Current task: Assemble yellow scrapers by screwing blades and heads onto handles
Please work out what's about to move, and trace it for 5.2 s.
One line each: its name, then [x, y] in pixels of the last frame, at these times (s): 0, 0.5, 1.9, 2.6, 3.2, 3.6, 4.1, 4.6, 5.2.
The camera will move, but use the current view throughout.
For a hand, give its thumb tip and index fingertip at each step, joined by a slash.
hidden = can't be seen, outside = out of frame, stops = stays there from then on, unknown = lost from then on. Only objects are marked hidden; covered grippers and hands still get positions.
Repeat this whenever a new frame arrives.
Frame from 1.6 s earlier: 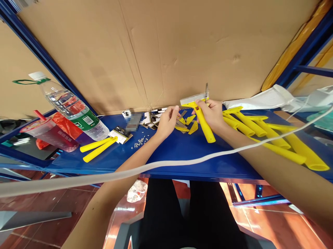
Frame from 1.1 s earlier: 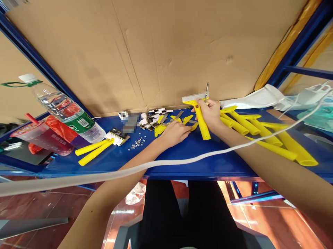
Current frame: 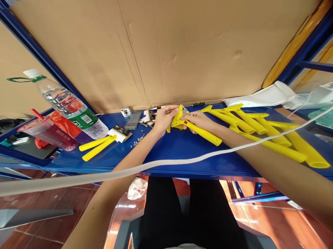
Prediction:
yellow scraper handle: [202, 133] [202, 131] [201, 132] [199, 128] [196, 127] [194, 126] [194, 126] [196, 123] [193, 133]
metal scraper blade: hidden hidden hidden [183, 104] [184, 101] [187, 98] [188, 97] [195, 92] [177, 110]
yellow scraper head plate: [177, 116] [177, 119] [181, 116] [182, 109] [186, 105] [187, 102] [188, 102] [195, 97] [179, 114]
small screwdriver: [185, 111] [185, 114] [185, 109] [192, 101] [193, 101] [195, 102] [196, 103] [204, 98] [188, 109]
left hand: [182, 109]/[180, 107] [181, 113]/[180, 112] [183, 110]/[180, 114] [179, 101]/[178, 111] [181, 104]/[177, 112] [182, 101]/[178, 108] [183, 101]/[179, 109] [167, 104]/[165, 106] [146, 143]/[144, 142]
right hand: [176, 117]/[184, 124] [176, 118]/[183, 125] [178, 117]/[182, 123] [181, 107]/[185, 114] [183, 103]/[186, 114] [182, 103]/[187, 114] [183, 104]/[188, 117] [188, 99]/[190, 111] [178, 114]/[180, 121]

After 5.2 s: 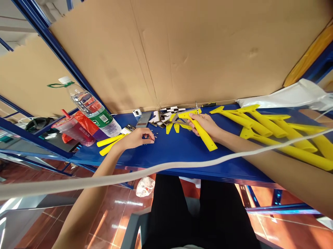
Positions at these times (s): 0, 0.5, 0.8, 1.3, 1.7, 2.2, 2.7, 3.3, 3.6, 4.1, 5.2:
yellow scraper handle: [202, 133] [203, 134] [203, 134] [206, 137] [208, 140] [208, 141] [209, 141] [207, 139] [206, 140] [207, 144] [205, 148]
metal scraper blade: [186, 111] [187, 112] [188, 112] hidden hidden hidden hidden [185, 117] [184, 117] hidden hidden
yellow scraper head plate: [188, 114] [188, 115] [189, 115] [188, 119] [188, 121] [185, 123] [184, 126] [186, 121] [185, 121] [181, 129] [178, 136]
small screwdriver: [198, 109] [197, 110] [198, 110] [196, 112] [195, 114] [193, 115] [191, 117] [196, 115] [194, 115] [188, 120] [185, 127]
left hand: [156, 141]/[153, 141] [158, 138]/[156, 136] [162, 137]/[158, 135] [182, 123]/[178, 123] [186, 124]/[181, 124] [183, 127]/[186, 120] [184, 129]/[187, 121] [161, 136]/[161, 134] [163, 136]/[163, 136] [180, 124]/[176, 124] [185, 130]/[184, 125]

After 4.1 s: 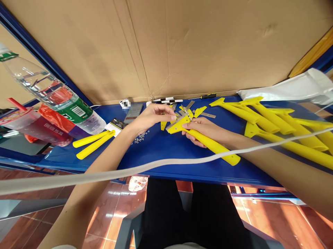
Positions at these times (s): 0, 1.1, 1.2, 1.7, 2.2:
yellow scraper handle: [210, 144] [209, 149] [209, 149] [201, 137] [201, 132]
yellow scraper head plate: [178, 125] [176, 133] [176, 133] [186, 109] [192, 104]
small screwdriver: [187, 115] [184, 123] [184, 123] [200, 104] [204, 102]
left hand: [178, 120]/[173, 119] [184, 127]/[182, 120] [186, 125]/[183, 119] [177, 108]/[176, 102] [190, 121]/[195, 111]
right hand: [180, 126]/[184, 134] [176, 133]/[184, 142] [177, 133]/[183, 141] [184, 110]/[187, 120] [189, 105]/[194, 118]

